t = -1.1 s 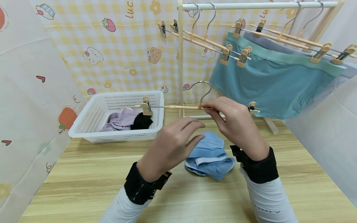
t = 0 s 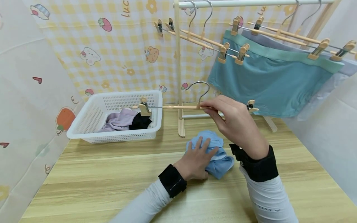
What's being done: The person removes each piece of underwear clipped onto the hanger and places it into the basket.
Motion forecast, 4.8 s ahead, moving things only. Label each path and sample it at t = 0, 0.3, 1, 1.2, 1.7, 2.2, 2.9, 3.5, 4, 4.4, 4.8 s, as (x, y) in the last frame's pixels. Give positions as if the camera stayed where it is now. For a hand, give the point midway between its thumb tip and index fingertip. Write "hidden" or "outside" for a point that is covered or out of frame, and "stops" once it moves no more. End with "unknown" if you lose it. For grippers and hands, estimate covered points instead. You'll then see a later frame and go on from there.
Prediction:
light blue underwear: (214, 155) (214, 154) (213, 155) (211, 155) (198, 140) (174, 130) (122, 109) (113, 117) (100, 127) stops
wooden clip hanger: (199, 107) (198, 108) (198, 109) (199, 109) (200, 108) (201, 107) (200, 108) (199, 109) (200, 110) (202, 108) (207, 105)
left hand: (212, 162) (211, 160) (204, 157) (202, 153) (190, 132) unknown
right hand: (201, 109) (201, 110) (200, 111) (201, 110) (203, 110) (204, 109) (202, 110) (202, 111) (202, 112) (204, 110) (209, 107)

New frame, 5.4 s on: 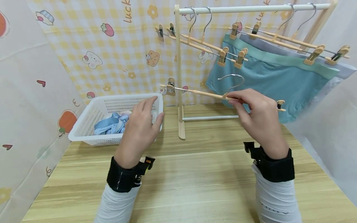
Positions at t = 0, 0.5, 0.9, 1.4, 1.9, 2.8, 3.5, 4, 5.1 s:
wooden clip hanger: (224, 97) (249, 88) (268, 67) (271, 51) (252, 43) (229, 35) (224, 42) (221, 42) (221, 42)
left hand: (157, 105) (169, 110) stops
right hand: (227, 98) (253, 87) (272, 66) (273, 49) (254, 42) (232, 31) (229, 40) (238, 37) (281, 40)

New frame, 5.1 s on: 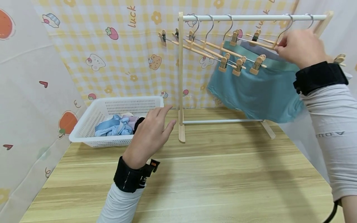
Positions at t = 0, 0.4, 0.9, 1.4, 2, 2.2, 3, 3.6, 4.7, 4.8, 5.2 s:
wooden clip hanger: (276, 48) (275, 48) (274, 48) (280, 44) (269, 67) (266, 78) (264, 100) (231, 112) (211, 111) stops
teal underwear: (263, 87) (262, 87) (263, 89) (266, 87) (259, 103) (257, 110) (255, 129) (225, 134) (192, 140) stops
left hand: (172, 114) (172, 114) (172, 114) (172, 114) (172, 114) (172, 114) (172, 114) (169, 110) (162, 111) stops
right hand: (280, 47) (276, 50) (275, 49) (281, 45) (271, 69) (268, 78) (264, 103) (232, 114) (211, 113) stops

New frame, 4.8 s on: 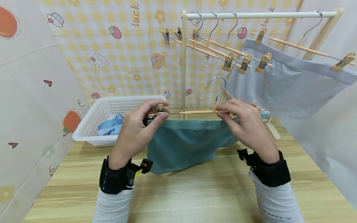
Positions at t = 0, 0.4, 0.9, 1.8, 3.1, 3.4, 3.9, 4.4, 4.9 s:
wooden clip hanger: (215, 111) (214, 112) (212, 112) (208, 114) (208, 113) (205, 116) (199, 119) (191, 124) (191, 124)
teal underwear: (195, 141) (195, 142) (194, 143) (219, 158) (221, 161) (221, 161) (219, 162) (216, 166) (215, 166)
left hand: (165, 111) (163, 113) (160, 115) (156, 114) (165, 109) (170, 113) (181, 121) (186, 126) (187, 126)
right hand: (214, 113) (215, 113) (213, 114) (208, 116) (208, 116) (205, 118) (200, 121) (194, 126) (191, 127)

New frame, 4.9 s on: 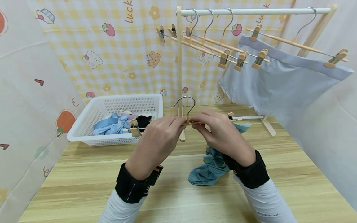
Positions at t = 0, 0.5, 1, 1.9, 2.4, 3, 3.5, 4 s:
wooden clip hanger: (187, 122) (186, 121) (178, 118) (173, 116) (174, 117) (174, 117) (175, 117) (182, 122)
teal underwear: (213, 164) (214, 161) (214, 152) (211, 148) (208, 165) stops
left hand: (184, 124) (182, 123) (175, 119) (170, 118) (171, 119) (170, 118) (172, 119) (178, 124)
right hand: (188, 125) (191, 122) (208, 108) (213, 108) (215, 108) (214, 107) (213, 104) (201, 114)

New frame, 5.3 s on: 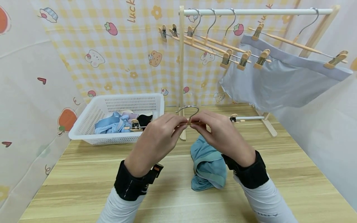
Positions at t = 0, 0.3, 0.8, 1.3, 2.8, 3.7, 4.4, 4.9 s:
wooden clip hanger: (189, 123) (194, 120) (202, 114) (205, 112) (205, 112) (205, 113) (207, 111) (210, 110)
teal underwear: (209, 165) (209, 165) (209, 165) (209, 165) (212, 163) (209, 164) (207, 152) (185, 122)
left hand: (184, 125) (187, 124) (199, 140) (211, 151) (213, 170) (210, 168) (204, 148) (180, 122)
right hand: (189, 125) (194, 122) (201, 117) (205, 115) (205, 115) (206, 116) (207, 114) (209, 113)

